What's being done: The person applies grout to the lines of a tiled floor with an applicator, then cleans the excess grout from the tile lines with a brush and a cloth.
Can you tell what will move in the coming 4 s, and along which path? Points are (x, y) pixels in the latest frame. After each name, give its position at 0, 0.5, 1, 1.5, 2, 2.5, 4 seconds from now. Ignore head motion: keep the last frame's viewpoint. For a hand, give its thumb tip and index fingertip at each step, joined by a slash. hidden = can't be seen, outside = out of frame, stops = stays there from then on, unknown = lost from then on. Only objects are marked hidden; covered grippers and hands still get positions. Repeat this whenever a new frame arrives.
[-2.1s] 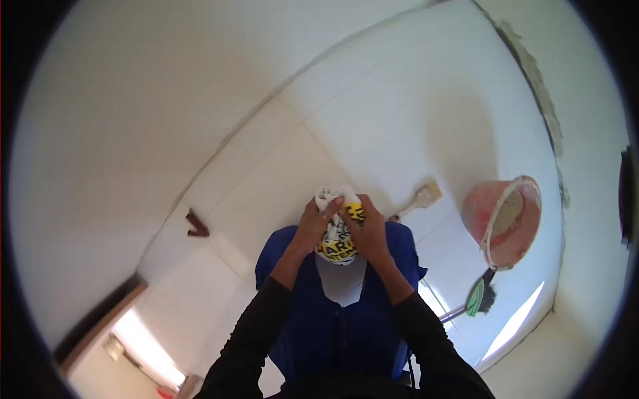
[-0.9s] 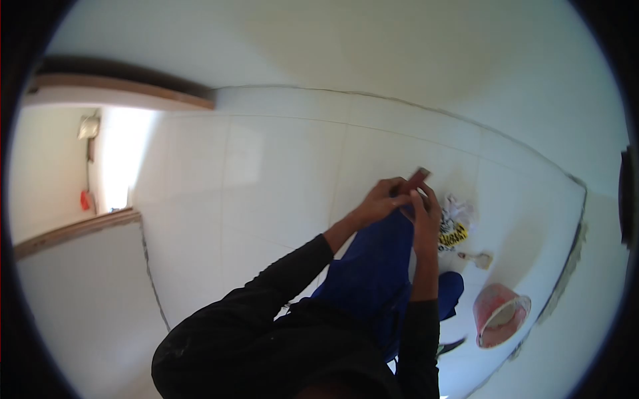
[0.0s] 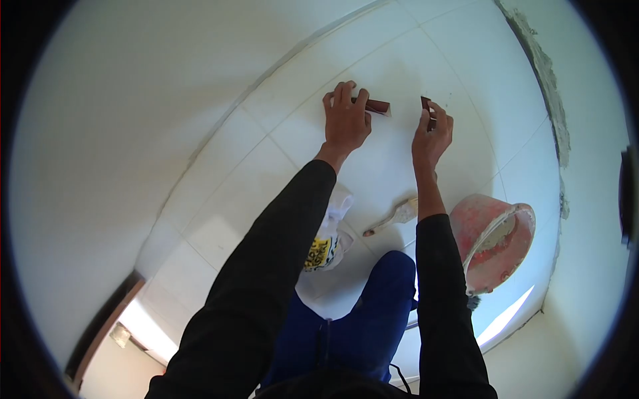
rolled reddish-brown sandpaper piece: (372, 106) (376, 91) stops
folded reddish-brown sandpaper piece: (427, 112) (423, 74) (416, 46) (413, 52) (417, 34) (418, 50) (418, 54)
right hand: (426, 111)/(429, 106) (409, 111)/(420, 89) (403, 90)/(413, 63) (404, 102)/(410, 72) (408, 80)/(416, 51) (418, 99)/(413, 68) (416, 100)/(414, 69)

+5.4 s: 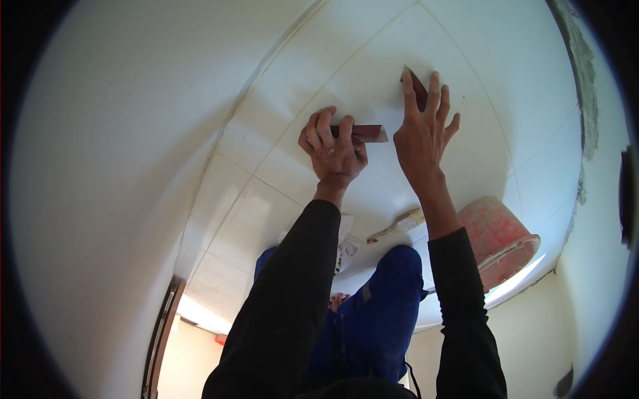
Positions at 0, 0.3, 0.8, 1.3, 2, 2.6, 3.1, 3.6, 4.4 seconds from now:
folded reddish-brown sandpaper piece: (417, 89) (417, 88) (426, 60) (430, 67) (453, 52) (434, 22) (436, 74) (419, 80) (435, 66)
right hand: (419, 109)/(412, 69) (418, 110)/(410, 73) (424, 89)/(416, 48) (429, 99)/(419, 54) (450, 82)/(443, 39) (444, 57)/(426, 16) (442, 101)/(422, 59) (426, 106)/(408, 67) (432, 96)/(419, 55)

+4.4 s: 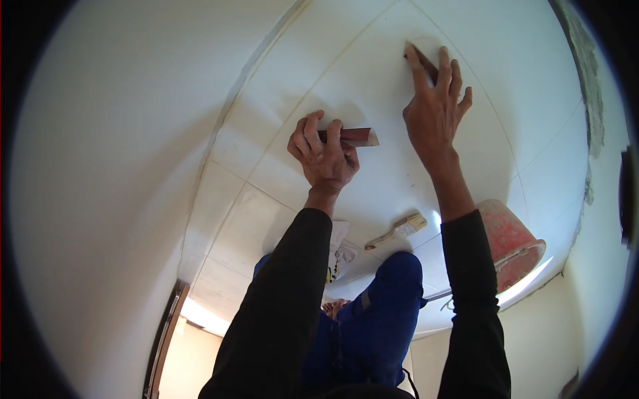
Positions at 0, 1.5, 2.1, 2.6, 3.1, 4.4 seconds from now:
rolled reddish-brown sandpaper piece: (352, 137) (353, 137) (352, 137) (353, 137) (353, 136) (321, 269)
folded reddish-brown sandpaper piece: (424, 63) (410, 54) (393, 40) (403, 81) (420, 78) (351, 284)
left hand: (338, 147)/(339, 123) (339, 144)/(339, 126) (340, 145)/(340, 125) (340, 145)/(339, 125) (338, 146)/(340, 124) (339, 278)/(333, 261)
right hand: (423, 95)/(407, 52) (406, 85)/(396, 44) (402, 66)/(381, 29) (413, 110)/(389, 69) (425, 107)/(409, 62) (351, 289)/(368, 270)

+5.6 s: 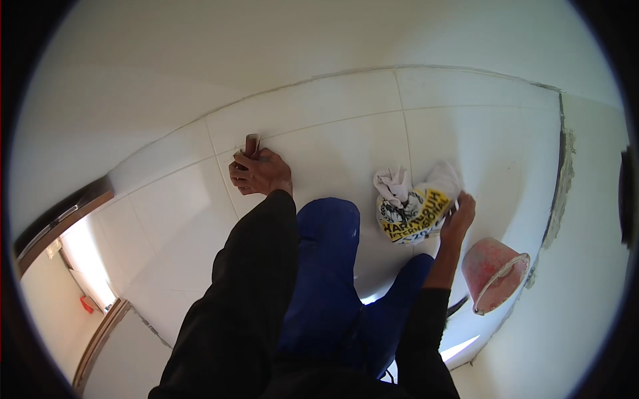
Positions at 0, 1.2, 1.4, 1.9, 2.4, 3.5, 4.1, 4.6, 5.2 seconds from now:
white cloth with yellow and black print: (415, 207) (397, 197) stops
right hand: (463, 192)/(462, 190) (420, 118)/(419, 87) (413, 124)/(405, 91) (428, 112)/(431, 82) (420, 107)/(417, 78) (408, 97)/(403, 88) (418, 104)/(396, 81) stops

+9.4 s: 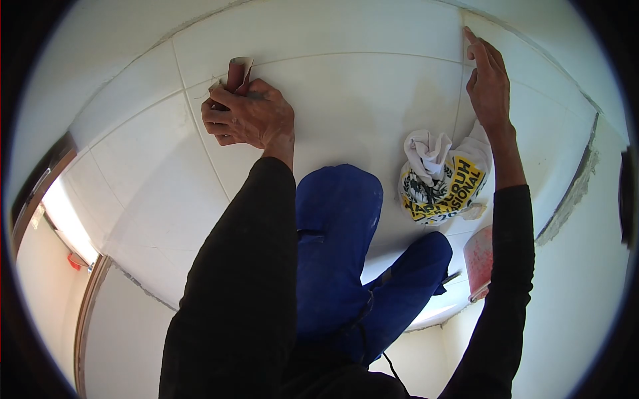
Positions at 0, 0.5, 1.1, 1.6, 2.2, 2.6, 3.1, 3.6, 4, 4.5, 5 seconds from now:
right hand: (481, 67)/(466, 30) (479, 62)/(466, 22) (482, 58)/(467, 27) (483, 67)/(468, 36) (480, 67)/(465, 31) (486, 67)/(473, 31) (488, 72)/(470, 47) (490, 76)/(475, 38) (482, 68)/(467, 32) (488, 71)/(472, 43) (484, 66)/(465, 32)

